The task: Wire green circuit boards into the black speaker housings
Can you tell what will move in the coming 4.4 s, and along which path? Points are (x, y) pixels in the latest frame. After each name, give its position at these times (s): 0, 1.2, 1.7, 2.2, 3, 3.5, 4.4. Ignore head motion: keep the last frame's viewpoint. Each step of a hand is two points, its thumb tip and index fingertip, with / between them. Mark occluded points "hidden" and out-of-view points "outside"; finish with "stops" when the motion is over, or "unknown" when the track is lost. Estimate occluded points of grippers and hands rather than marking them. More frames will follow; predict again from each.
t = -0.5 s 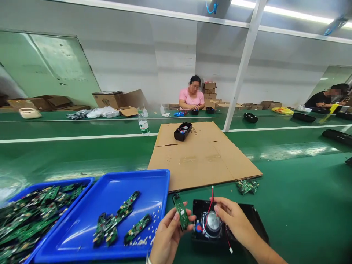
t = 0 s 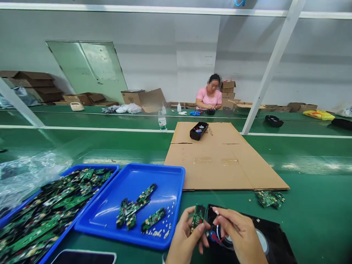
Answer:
green circuit board: (198, 219) (204, 224) (221, 230) (239, 237) (237, 230) stops
left hand: (205, 222)/(201, 215) (209, 236)/(210, 228) unknown
right hand: (218, 216)/(211, 213) (215, 230)/(207, 228) (261, 257)/(248, 260) (246, 232)/(244, 241) (255, 236)/(247, 238) (251, 234)/(246, 243) (253, 230)/(243, 221)

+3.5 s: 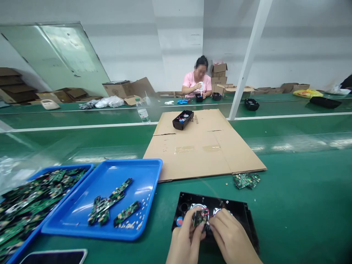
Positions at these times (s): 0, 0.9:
right hand: (213, 222)/(210, 230) (215, 218)/(210, 209)

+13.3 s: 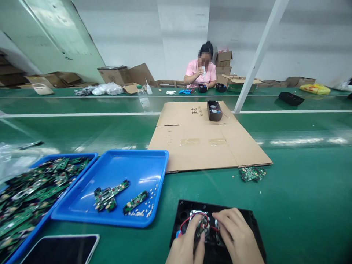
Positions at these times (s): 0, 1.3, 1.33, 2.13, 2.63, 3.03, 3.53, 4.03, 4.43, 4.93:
green circuit board: (201, 227) (206, 231) (206, 231) (205, 235) (201, 229) stops
left hand: (199, 234)/(203, 215) (201, 241)/(211, 222) (201, 241)/(211, 222) (200, 245)/(215, 231) (206, 229)/(206, 223) (209, 227)/(206, 222) (208, 228)/(206, 222) (210, 227)/(208, 222) (211, 226)/(207, 224) (212, 228)/(205, 224)
right hand: (220, 221)/(211, 217) (216, 228)/(215, 235) (216, 228)/(216, 236) (217, 229)/(209, 220) (217, 229)/(213, 234) (217, 229)/(214, 237) (221, 228)/(215, 235) (218, 230)/(211, 232) (217, 233)/(209, 229) (219, 240)/(209, 235)

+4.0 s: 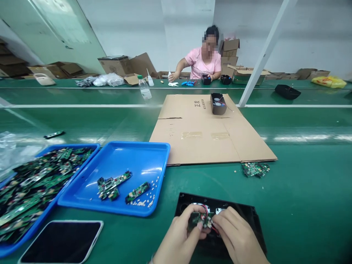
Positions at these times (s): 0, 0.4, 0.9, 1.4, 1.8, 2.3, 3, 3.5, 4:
left hand: (210, 221)/(208, 215) (211, 220)/(207, 217) (212, 221)/(206, 217) (210, 218)/(204, 215) (206, 222)/(204, 213) (201, 226)/(206, 216) (201, 225)/(209, 212) (201, 224)/(206, 211) (204, 221)/(210, 219)
right hand: (218, 224)/(211, 225) (218, 227)/(209, 222) (219, 234)/(209, 228) (218, 224)/(212, 229) (220, 228)/(212, 224) (218, 226)/(216, 231) (219, 219)/(216, 230) (217, 219)/(213, 228) (220, 224)/(212, 227)

